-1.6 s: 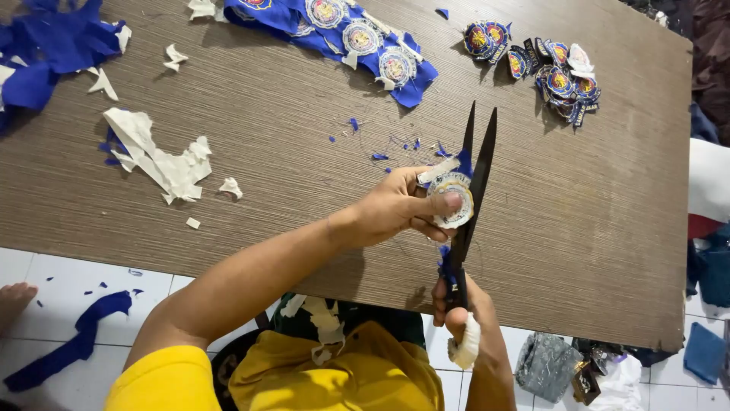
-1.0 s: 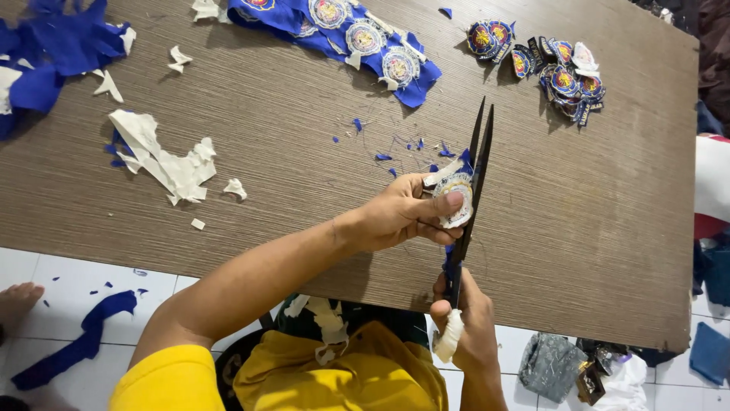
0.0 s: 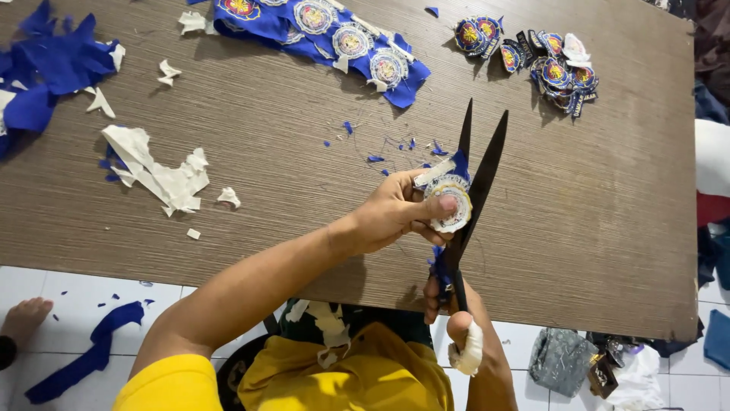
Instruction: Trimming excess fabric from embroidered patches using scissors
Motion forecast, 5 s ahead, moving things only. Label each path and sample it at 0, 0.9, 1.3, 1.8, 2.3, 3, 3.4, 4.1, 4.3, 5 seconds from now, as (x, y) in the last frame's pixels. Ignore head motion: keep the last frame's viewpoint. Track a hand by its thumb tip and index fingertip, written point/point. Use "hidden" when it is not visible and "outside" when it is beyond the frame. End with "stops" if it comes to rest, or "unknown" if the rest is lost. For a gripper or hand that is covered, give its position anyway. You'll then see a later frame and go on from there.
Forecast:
large black scissors: (460, 234) (467, 228) (562, 204) (594, 200) (624, 206) (600, 209) (602, 207) (590, 212) (604, 212) (573, 200)
round embroidered patch: (447, 201) (448, 199) (452, 216) (448, 217) (452, 226) (448, 235) (457, 232) (449, 235) (452, 234) (441, 225)
left hand: (451, 205)/(455, 198) (451, 203)/(459, 189) (457, 228)/(463, 203) (450, 224)/(461, 204) (450, 233)/(459, 224) (458, 209)/(462, 199) (439, 173)/(441, 184) (459, 231)/(458, 218) (459, 230)/(453, 220) (456, 204)/(457, 195)
right hand: (471, 318)/(429, 297) (465, 314)/(431, 289) (465, 246)/(486, 251) (502, 224)/(514, 235) (519, 207)/(533, 224) (483, 223)/(509, 237) (490, 220)/(491, 231) (479, 223)/(502, 233) (490, 213)/(510, 228) (469, 229)/(497, 233)

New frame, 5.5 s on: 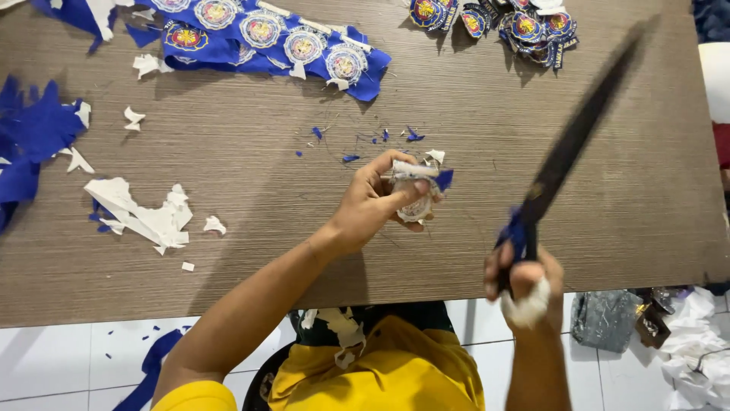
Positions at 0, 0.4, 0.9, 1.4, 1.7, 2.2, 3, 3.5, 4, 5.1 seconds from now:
large black scissors: (544, 192) (468, 277) (455, 258) (454, 252) (456, 254) (462, 256) (462, 265) (460, 267) (479, 284) (465, 259)
round embroidered patch: (414, 195) (410, 189) (411, 191) (408, 189) (408, 189) (408, 192) (404, 191) (412, 185) (401, 174) (399, 182)
left hand: (429, 186)/(425, 165) (427, 191)/(425, 165) (428, 194)/(412, 158) (424, 189)/(407, 157) (424, 190)/(407, 155) (424, 198)/(410, 153) (412, 205)/(409, 151) (423, 199)/(417, 166) (412, 165)/(413, 152) (422, 196)/(399, 151)
right hand: (513, 261)/(500, 262) (465, 334)/(462, 341) (454, 301)/(452, 315) (448, 314)/(449, 313) (450, 320)/(455, 320) (462, 321)/(460, 312) (461, 323)/(470, 334) (457, 323)/(454, 328) (501, 351)/(480, 342) (467, 321)/(461, 307)

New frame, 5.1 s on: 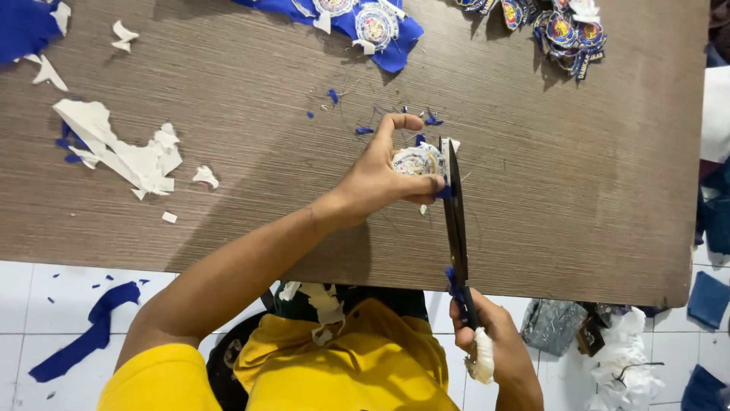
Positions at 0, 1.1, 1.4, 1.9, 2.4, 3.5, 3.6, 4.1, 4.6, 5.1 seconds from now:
large black scissors: (459, 253) (454, 250) (454, 250) (452, 246) (454, 247) (466, 253) (476, 252) (463, 247) (453, 240) (459, 242)
round embroidered patch: (419, 164) (413, 162) (414, 163) (413, 162) (415, 162) (418, 163) (413, 159) (410, 175) (416, 199) (428, 202)
left hand: (443, 183)/(424, 132) (429, 181)/(412, 129) (429, 183)/(413, 130) (434, 181)/(409, 131) (432, 183)/(415, 133) (433, 172)/(427, 162) (430, 162)/(413, 155) (432, 153)/(429, 143) (441, 177)/(435, 169) (441, 175)/(443, 169)
right hand: (451, 314)/(446, 300) (442, 309)/(443, 307) (443, 308)/(444, 312) (444, 311)/(442, 310) (440, 307)/(447, 314) (473, 324)/(453, 316) (483, 329)/(458, 308) (471, 329)/(443, 304) (452, 318)/(441, 307) (466, 329)/(445, 303)

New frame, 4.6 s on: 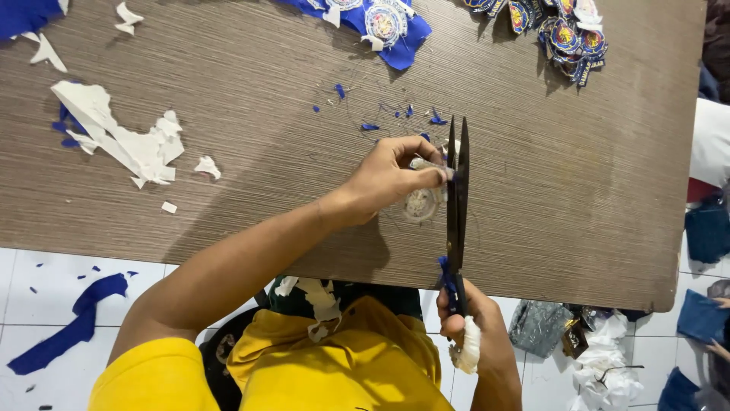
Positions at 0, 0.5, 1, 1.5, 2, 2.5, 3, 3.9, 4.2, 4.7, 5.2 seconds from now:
large black scissors: (455, 240) (461, 242) (458, 235) (457, 234) (457, 234) (474, 231) (474, 250) (465, 256) (466, 254) (498, 242) (564, 197)
round embroidered patch: (422, 198) (434, 201) (435, 201) (436, 202) (435, 202) (446, 188) (439, 197) (456, 157) (445, 150) (374, 81) (512, 25)
left hand: (448, 176)/(442, 169) (449, 175)/(451, 169) (451, 167)/(450, 170) (449, 169)/(448, 171) (449, 169)/(448, 170) (446, 181)/(453, 146) (451, 183)/(458, 164) (462, 189)/(455, 187) (454, 180)/(416, 76) (388, 67)/(389, 59) (523, 35)/outside
right hand: (454, 317)/(440, 306) (467, 328)/(444, 302) (457, 312)/(446, 303) (451, 294)/(440, 289) (457, 304)/(446, 305) (460, 282)/(457, 293) (451, 311)/(456, 311) (452, 310)/(448, 316) (445, 307)/(447, 313) (489, 291)/(480, 294) (540, 226)/(527, 237)

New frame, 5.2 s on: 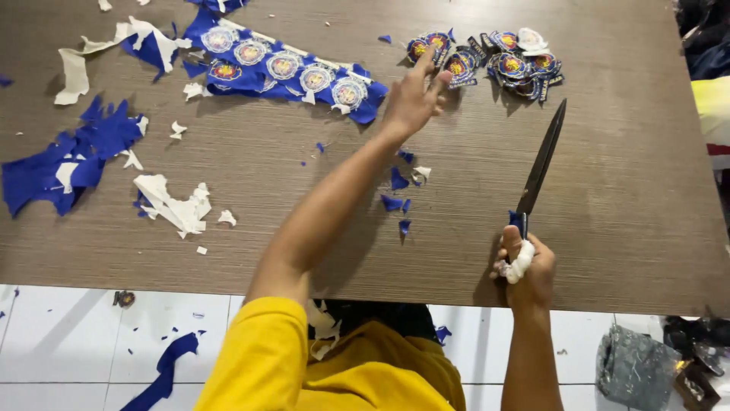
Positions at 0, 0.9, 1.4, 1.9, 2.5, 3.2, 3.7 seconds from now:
large black scissors: (528, 196) (539, 196) (537, 197) (533, 199) (528, 198) (547, 199) (539, 198)
long blue fabric strip of patches: (285, 66) (285, 66) (285, 66) (285, 66) (285, 66) (290, 34) (343, 47)
large jagged blue fabric scrap: (71, 158) (71, 158) (63, 173) outside hidden hidden hidden
large white backing scrap: (175, 205) (175, 205) (95, 227) (82, 267) stops
bunch of small blue trimmings: (400, 188) (316, 199) (240, 214) (134, 235) stops
left hand: (449, 76)/(434, 42) (337, 217)/(337, 186) (200, 137)/(173, 103) (346, 389)/(353, 375) outside/(311, 379) (374, 90)/(373, 85) (401, 133)/(404, 127)
right hand: (513, 227)/(505, 240) (525, 225)/(510, 242) (525, 226)/(512, 246) (520, 231)/(508, 248) (515, 238)/(508, 249) stops

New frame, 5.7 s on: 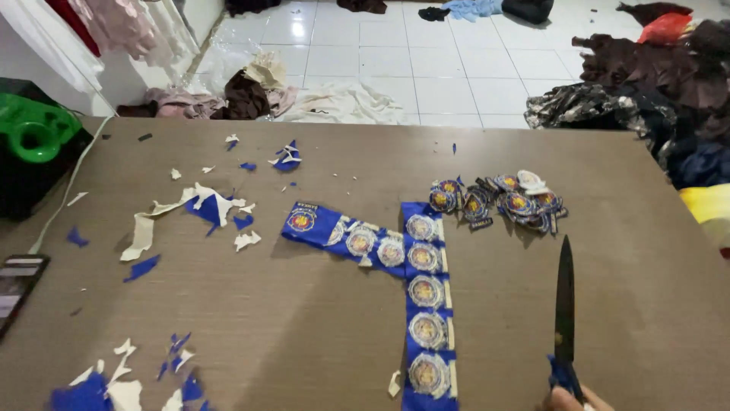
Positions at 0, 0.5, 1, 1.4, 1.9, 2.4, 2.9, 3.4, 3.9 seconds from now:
large black scissors: hidden (544, 304) (542, 309) (490, 335) (518, 348) (497, 329) (472, 322) (465, 313) (488, 311)
long blue fabric strip of patches: (427, 297) (427, 297) (427, 297) (427, 297) (423, 313) (382, 346) (377, 325) (369, 305) (370, 299)

